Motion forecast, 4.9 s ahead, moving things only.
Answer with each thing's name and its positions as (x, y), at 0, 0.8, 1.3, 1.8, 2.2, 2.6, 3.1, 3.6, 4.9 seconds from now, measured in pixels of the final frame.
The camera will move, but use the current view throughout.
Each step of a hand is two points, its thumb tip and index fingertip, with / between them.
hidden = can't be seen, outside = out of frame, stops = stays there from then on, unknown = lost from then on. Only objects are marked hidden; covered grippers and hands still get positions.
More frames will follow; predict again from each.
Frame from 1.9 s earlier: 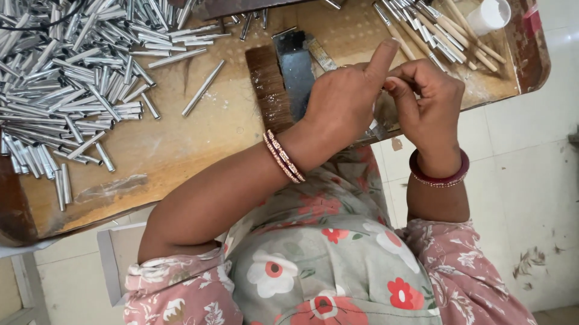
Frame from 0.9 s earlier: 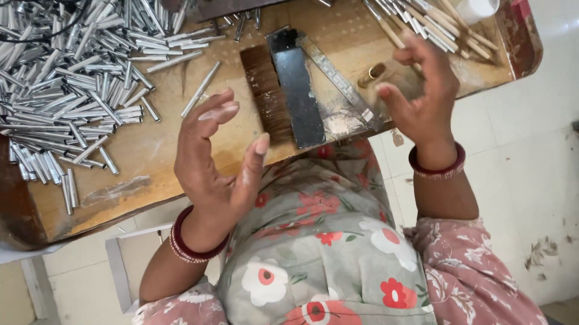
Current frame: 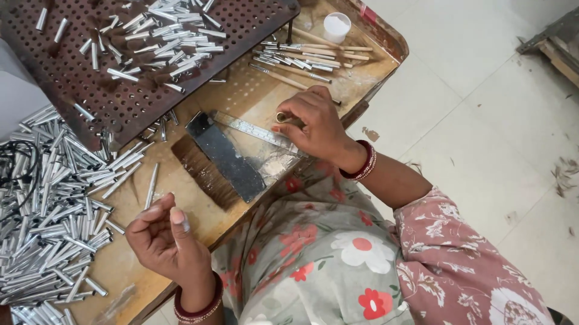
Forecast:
short brass tube: (283, 117) (269, 130) (240, 143) stops
silver metal ferrule: hidden hidden hidden hidden hidden hidden (207, 193) (254, 199) (253, 211)
tuft of brown bristles: hidden hidden (268, 122) (258, 187) (257, 190) (259, 190) (262, 191) (265, 191) (261, 206)
left hand: (173, 212)/(155, 213) (177, 228)/(155, 230) (214, 212)/(190, 202) (249, 189)/(256, 191) (249, 196)/(255, 196) (129, 221)/(113, 221) (198, 207)/(192, 183) (250, 208)/(243, 201) (246, 218)/(238, 213)
right hand: (273, 131)/(282, 115) (267, 142)/(277, 124) (268, 134)/(277, 131) (276, 181)/(277, 170) (266, 188)/(274, 176) (287, 150)/(299, 144) (270, 172)/(281, 160) (273, 181)/(277, 176) (282, 213)/(272, 183)

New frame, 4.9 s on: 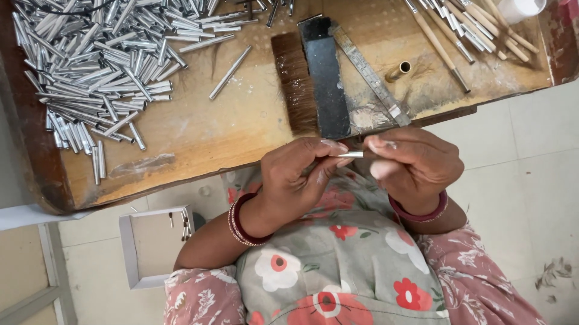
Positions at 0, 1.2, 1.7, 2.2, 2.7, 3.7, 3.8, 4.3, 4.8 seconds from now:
wooden stick with metal tips: (437, 45) (427, 54) (359, 143) (423, 50) (436, 47) stops
silver metal ferrule: (350, 154) (294, 122) (292, 121) (331, 142) (353, 168) (369, 168) (386, 172) (416, 148) (434, 124)
tuft of brown bristles: (368, 154) (321, 136) (318, 137) (316, 137) (331, 145) (356, 158) (374, 162) (406, 135) (422, 111)
left hand: (335, 156)/(336, 148) (293, 126)/(293, 118) (291, 126)/(292, 113) (329, 143)/(326, 136) (333, 162)/(338, 157) (357, 176)/(368, 173) (373, 180)/(378, 167) (386, 189)/(378, 171) (390, 190)/(390, 163)
right hand: (376, 173)/(385, 138) (430, 75)/(444, 73) (366, 146)/(379, 142) (403, 111)/(415, 97) (357, 175)/(365, 163) (368, 197)/(380, 177) (389, 177)/(403, 169) (421, 151)/(422, 148) (441, 126)/(447, 123)

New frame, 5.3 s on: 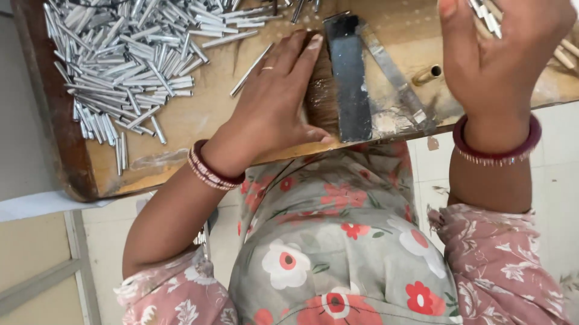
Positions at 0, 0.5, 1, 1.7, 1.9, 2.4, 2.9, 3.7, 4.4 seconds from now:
short brass tube: (428, 74) (428, 74) (428, 74) (428, 74) (428, 74) (428, 74) (428, 74) (428, 74) (444, 84)
tuft of brown bristles: hidden hidden hidden (363, 145) (385, 133) (449, 101) (446, 89) (441, 69) hidden
left hand: (327, 137)/(313, 37) (331, 133)/(295, 70) (304, 134)/(292, 107) (328, 149)/(319, 123) (363, 155)/(358, 151) (361, 143)/(355, 133) (420, 90)/(454, 17) (387, 109)/(388, 74) (304, 110)/(298, 114)

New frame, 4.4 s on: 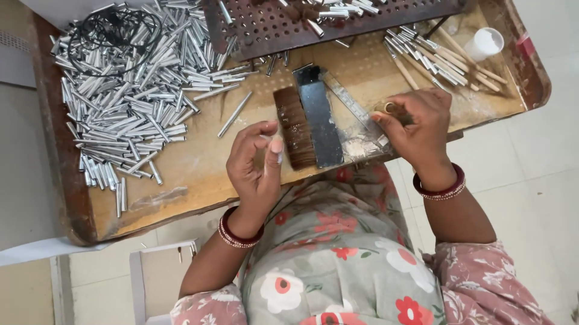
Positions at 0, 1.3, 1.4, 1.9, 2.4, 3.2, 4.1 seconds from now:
short brass tube: (389, 108) (370, 108) stops
tuft of brown bristles: hidden (386, 109) (391, 121) (374, 153) hidden hidden (369, 167)
left hand: (278, 140)/(275, 144) (314, 153)/(302, 144) (332, 149)/(321, 132) (361, 150)/(360, 153) (336, 145)/(337, 133) (220, 92)/(216, 83) (328, 176)/(339, 159)
right hand: (373, 113)/(389, 102) (387, 106)/(395, 111) (399, 116)/(400, 117) (386, 158)/(383, 142) (385, 145)/(392, 140) (404, 139)/(411, 132) (370, 163)/(377, 160)

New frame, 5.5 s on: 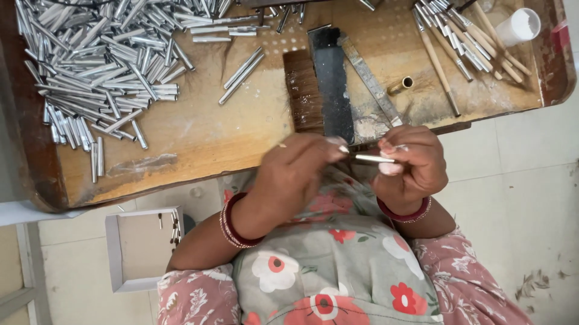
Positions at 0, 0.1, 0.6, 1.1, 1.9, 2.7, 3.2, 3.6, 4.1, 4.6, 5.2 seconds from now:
wooden stick with metal tips: (436, 63) (436, 63) (435, 39) (364, 138) (435, 57) stops
silver metal ferrule: (375, 159) (388, 145) (303, 114) (299, 110) (355, 162) (356, 170) (368, 168) (409, 151) (403, 156) hidden hidden
tuft of brown bristles: hidden hidden (328, 122) hidden hidden hidden (357, 158) (402, 135) (391, 144) hidden hidden
left hand: (318, 159)/(334, 141) (295, 125)/(301, 106) (306, 120)/(300, 113) (298, 117)/(296, 111) (348, 167)/(343, 153) (335, 162)/(341, 157) (360, 176)/(356, 170) (371, 199)/(368, 180) (375, 202)/(366, 187) (304, 137)/(283, 93) (280, 127)/(257, 97)
right hand: (382, 155)/(389, 147) (393, 149)/(398, 141) (431, 43)/(448, 39) (367, 141)/(381, 137) (353, 172)/(360, 155) (353, 177)/(363, 166) (361, 181)/(381, 170) (412, 154)/(416, 150) (409, 158)/(409, 154) (404, 72)/(409, 62) (312, 131)/(314, 126)

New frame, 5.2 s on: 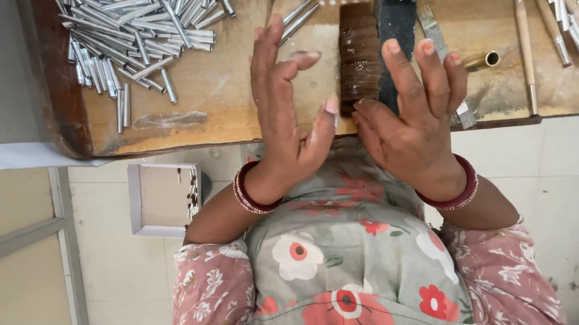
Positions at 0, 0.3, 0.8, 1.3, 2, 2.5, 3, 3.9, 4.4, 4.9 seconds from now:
short brass tube: (481, 60) (481, 60) (481, 60) (481, 60) (481, 60) (481, 60) (530, 55) (463, 78) (457, 69) (453, 71)
steel ruler: (438, 45) (438, 45) (438, 45) (438, 45) (438, 45) (438, 45) (448, 51) (417, 78) (413, 83) (413, 83)
tuft of brown bristles: hidden (352, 114) (393, 131) (419, 146) (467, 97) (503, 59) (547, 57) hidden hidden hidden
left hand: (330, 104)/(311, 65) (347, 123)/(349, 104) (369, 128)/(362, 111) (417, 145)/(411, 147) (461, 75)/(512, 9) (402, 127)/outside (443, 153)/(471, 108) (415, 169)/(423, 150) (379, 158)/(348, 152) (315, 82)/(299, 70)
right hand: (361, 112)/(364, 105) (366, 113)/(375, 112) (411, 135)/(426, 133) (431, 146)/(436, 140) (497, 60)/(500, 67) (459, 99)/(538, 32) (507, 66)/(527, 54) (436, 88)/(457, 77) (433, 80)/(456, 71) (426, 79)/(450, 75)

